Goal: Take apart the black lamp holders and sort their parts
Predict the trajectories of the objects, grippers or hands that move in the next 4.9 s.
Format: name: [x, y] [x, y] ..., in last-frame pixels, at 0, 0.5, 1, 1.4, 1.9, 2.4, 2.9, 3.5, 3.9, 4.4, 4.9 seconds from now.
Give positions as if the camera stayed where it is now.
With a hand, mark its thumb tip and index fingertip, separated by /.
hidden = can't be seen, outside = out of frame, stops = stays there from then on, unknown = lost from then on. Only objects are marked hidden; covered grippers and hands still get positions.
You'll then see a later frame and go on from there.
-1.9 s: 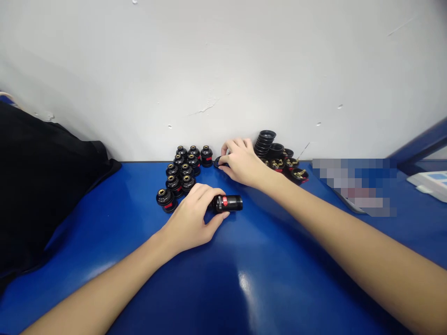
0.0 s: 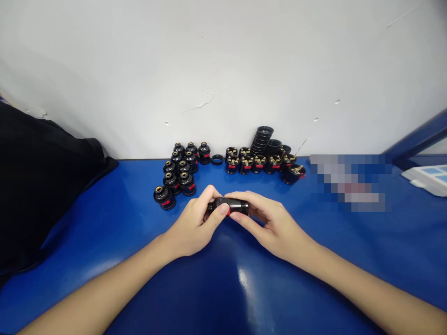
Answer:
black lamp holder body with red label: [237, 207] [233, 202] [234, 205] [235, 206] [240, 209] [253, 199] [261, 185] [272, 175] stops
black lamp holder cap: [217, 205] [215, 201] [216, 203] [216, 204] [213, 199] [213, 195] [212, 194] [217, 196] [226, 206] [226, 207] [259, 139]
left hand: [229, 205]/[221, 211] [229, 208]/[226, 202] [229, 210]/[227, 201] [229, 216]/[229, 200] [228, 206]/[220, 191] [223, 203]/[221, 186] [221, 201]/[218, 185] [223, 203]/[221, 185] [233, 217]/[230, 188] [233, 219]/[232, 190] [210, 193]/[212, 172]
right hand: [231, 215]/[224, 203] [235, 206]/[237, 200] [233, 211]/[231, 200] [236, 208]/[232, 200] [236, 215]/[234, 199] [243, 202]/[244, 182] [263, 186]/[255, 174] [275, 178]/[272, 164] [245, 213]/[230, 208] [242, 217]/[230, 215] [267, 150]/[258, 148]

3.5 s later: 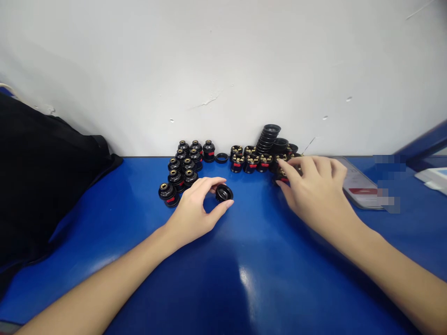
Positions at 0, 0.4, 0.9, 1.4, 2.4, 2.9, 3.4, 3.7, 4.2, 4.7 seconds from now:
black lamp holder cap: [223, 194] [234, 203] [234, 205] [269, 135] [272, 128] [274, 124] stops
black lamp holder body with red label: [209, 154] [209, 154] [209, 154] [209, 154] [209, 154] [208, 157] [236, 193] [241, 198] [240, 202] [236, 199]
black threaded ring: hidden hidden hidden hidden hidden hidden hidden [238, 202] [249, 202] [245, 199]
black lamp holder cap: [209, 145] [209, 145] [209, 145] [209, 145] [209, 145] [207, 149] [238, 183] [245, 188] [225, 201] [222, 198]
left hand: [229, 201]/[227, 183] [239, 215]/[237, 186] [240, 217]/[239, 188] [216, 191]/[218, 169] [211, 190]/[206, 165] [205, 190]/[207, 163] [211, 188]/[207, 162] [211, 189]/[210, 162] [231, 210]/[233, 196] [230, 203]/[232, 199]
right hand: [282, 176]/[280, 162] [252, 212]/[237, 206] [249, 215]/[236, 213] [276, 148]/[267, 146] [252, 137]/[241, 134] [215, 151]/[205, 148] [236, 189]/[231, 184] [238, 204]/[237, 190] [239, 210]/[239, 198] [237, 210]/[236, 199]

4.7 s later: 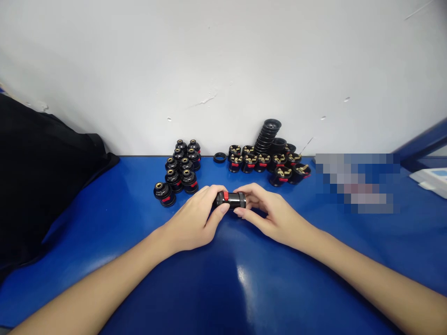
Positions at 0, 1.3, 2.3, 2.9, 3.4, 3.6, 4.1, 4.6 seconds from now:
right hand: [235, 210]/[233, 199] [237, 210]/[238, 187] [238, 217]/[236, 189] [239, 210]/[238, 191] [240, 211]/[238, 189] [240, 211]/[238, 193] [240, 214]/[240, 186] [241, 208]/[238, 189]

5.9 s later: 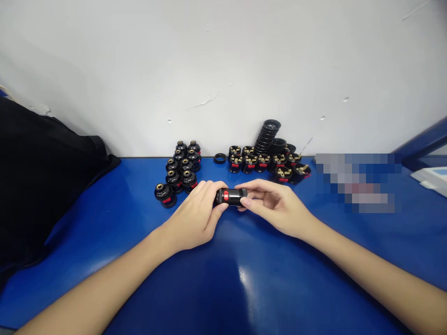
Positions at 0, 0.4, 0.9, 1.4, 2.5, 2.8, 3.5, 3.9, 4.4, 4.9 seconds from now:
black lamp holder body with red label: [234, 196] [232, 195] [235, 199] [234, 198] [238, 199] [240, 200] [238, 198] [238, 205] [239, 204] [242, 200]
black threaded ring: [245, 195] [247, 197] [239, 168] [220, 155] stops
left hand: [226, 203]/[230, 195] [224, 199]/[227, 195] [226, 204]/[229, 196] [225, 203]/[229, 196] [229, 205]/[227, 196] [232, 205]/[229, 198] [228, 201]/[225, 194] [231, 204]/[230, 197] [233, 210]/[235, 198] [228, 199]/[226, 193]
right hand: [241, 202]/[234, 190] [246, 206]/[239, 191] [240, 175]/[239, 176] [221, 155]/[221, 156] [231, 194]/[237, 213] [233, 201]/[233, 212] [239, 206]/[237, 192] [239, 213]/[249, 215] [239, 199]/[235, 200] [241, 210]/[249, 201]

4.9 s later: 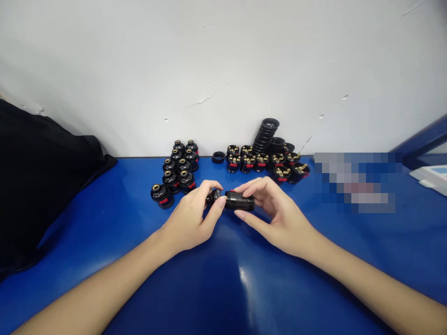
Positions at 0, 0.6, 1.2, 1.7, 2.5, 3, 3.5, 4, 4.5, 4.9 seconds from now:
black lamp holder body with red label: [240, 201] [248, 196] [245, 184] [258, 176] [263, 174] stops
black lamp holder cap: [214, 197] [218, 197] [219, 195] [223, 197] [226, 199] [220, 184] [206, 157] stops
assembled black lamp holder: [187, 181] [187, 181] [187, 181] [187, 181] [187, 181] [187, 181] [187, 181] [187, 181] [194, 193] [212, 201]
left hand: [225, 200]/[224, 194] [227, 204]/[222, 187] [226, 203]/[221, 190] [228, 206]/[229, 185] [231, 212]/[230, 181] [197, 180]/[195, 157] [193, 181]/[187, 158] [175, 172]/[180, 155] [183, 174]/[187, 158] [203, 188]/[214, 177]
right hand: [238, 211]/[247, 202] [242, 202]/[262, 203] [254, 189]/[250, 186] [266, 176]/[262, 174] [241, 211]/[230, 207] [232, 191]/[219, 192] [212, 157]/[209, 162] [203, 169]/[189, 163] [195, 206]/[194, 188] [206, 213]/[213, 210]

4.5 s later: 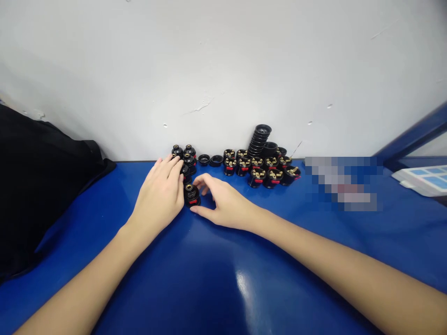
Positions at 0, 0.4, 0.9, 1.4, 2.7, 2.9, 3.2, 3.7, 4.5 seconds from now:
assembled black lamp holder: [192, 195] [210, 202] [226, 203] [225, 203] stops
left hand: [182, 177]/[185, 162] [201, 190]/[211, 180] [219, 210]/[221, 195] [223, 212]/[225, 199] [226, 210]/[222, 211] [227, 215]/[223, 211] [224, 213]/[221, 207] stops
right hand: [193, 207]/[192, 190] [204, 214]/[210, 211] [224, 211]/[229, 204] [228, 212]/[225, 200] [230, 216]/[224, 201] [229, 214]/[224, 195] [231, 213]/[228, 191] [230, 218]/[226, 188] [231, 212]/[227, 198]

